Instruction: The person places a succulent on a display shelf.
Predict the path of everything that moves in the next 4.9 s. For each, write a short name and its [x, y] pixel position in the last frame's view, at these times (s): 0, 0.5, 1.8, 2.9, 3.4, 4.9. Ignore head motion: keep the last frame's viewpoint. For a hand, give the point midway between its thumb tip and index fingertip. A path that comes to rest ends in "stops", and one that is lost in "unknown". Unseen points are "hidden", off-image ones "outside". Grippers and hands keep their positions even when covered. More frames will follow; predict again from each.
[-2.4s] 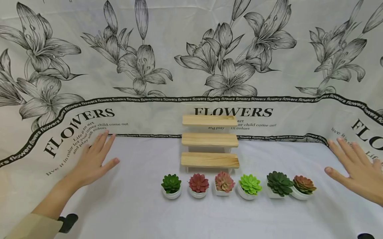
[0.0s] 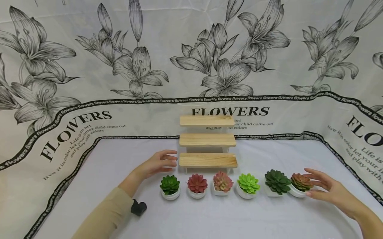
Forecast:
red-green succulent in round white pot: [300, 185] [301, 185] [301, 176] [294, 147] [285, 132] [246, 110]
right hand: [308, 177] [302, 179] [302, 174] [298, 147] [289, 132] [250, 110]

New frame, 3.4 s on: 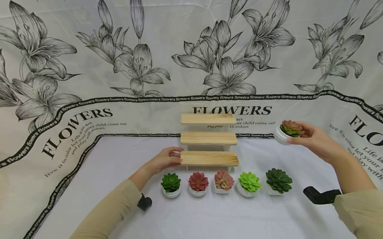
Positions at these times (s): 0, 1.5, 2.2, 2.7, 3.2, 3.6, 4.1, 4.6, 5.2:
red-green succulent in round white pot: [288, 132] [249, 110] [232, 109] [219, 111] [207, 112] [202, 112] stops
right hand: [292, 132] [253, 109] [234, 109] [223, 112] [210, 111] [206, 110] [206, 110] [207, 110] [221, 107]

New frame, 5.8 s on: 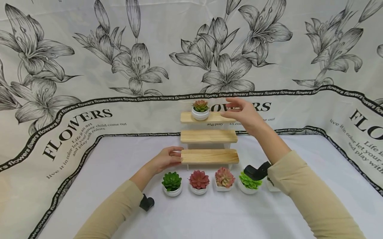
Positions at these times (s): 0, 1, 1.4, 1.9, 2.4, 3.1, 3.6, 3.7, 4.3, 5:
dark green succulent in square white pot: [272, 186] [272, 186] [272, 186] [272, 186] [272, 186] [272, 186] [279, 177] [279, 177] [278, 177] [278, 171]
right hand: [230, 105] [263, 125] [273, 136] [282, 150] [288, 163] [286, 174] [282, 177] [282, 177] [281, 178] [283, 171]

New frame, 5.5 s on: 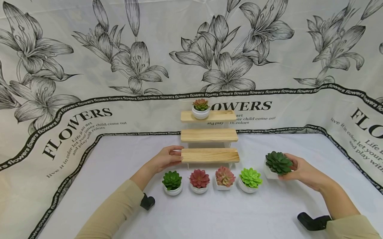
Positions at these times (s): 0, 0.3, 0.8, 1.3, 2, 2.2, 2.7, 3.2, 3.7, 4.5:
dark green succulent in square white pot: [278, 165] [276, 163] [275, 156] [273, 149] [266, 137] [266, 135] [263, 127] [256, 119] [244, 112] [229, 107]
right hand: [282, 164] [281, 162] [279, 157] [277, 150] [270, 138] [269, 136] [266, 129] [260, 120] [250, 112] [237, 107]

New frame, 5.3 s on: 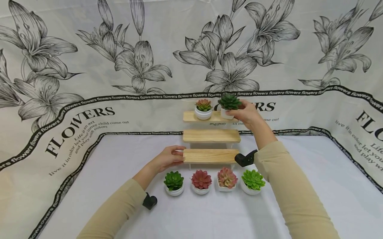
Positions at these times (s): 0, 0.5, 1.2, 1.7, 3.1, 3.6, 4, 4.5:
right hand: [236, 106] [239, 105] [244, 108] [252, 116] [267, 155] [268, 170] [264, 177] [260, 180]

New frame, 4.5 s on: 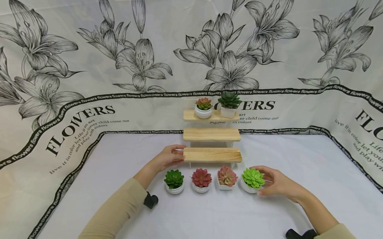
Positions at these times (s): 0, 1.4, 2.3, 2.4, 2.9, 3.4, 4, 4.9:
lime green succulent in round white pot: [253, 180] [251, 175] [253, 167] [253, 166] [253, 160] [248, 154] [242, 147] [228, 138]
right hand: [259, 178] [255, 174] [258, 165] [258, 164] [257, 158] [253, 152] [247, 146] [233, 136]

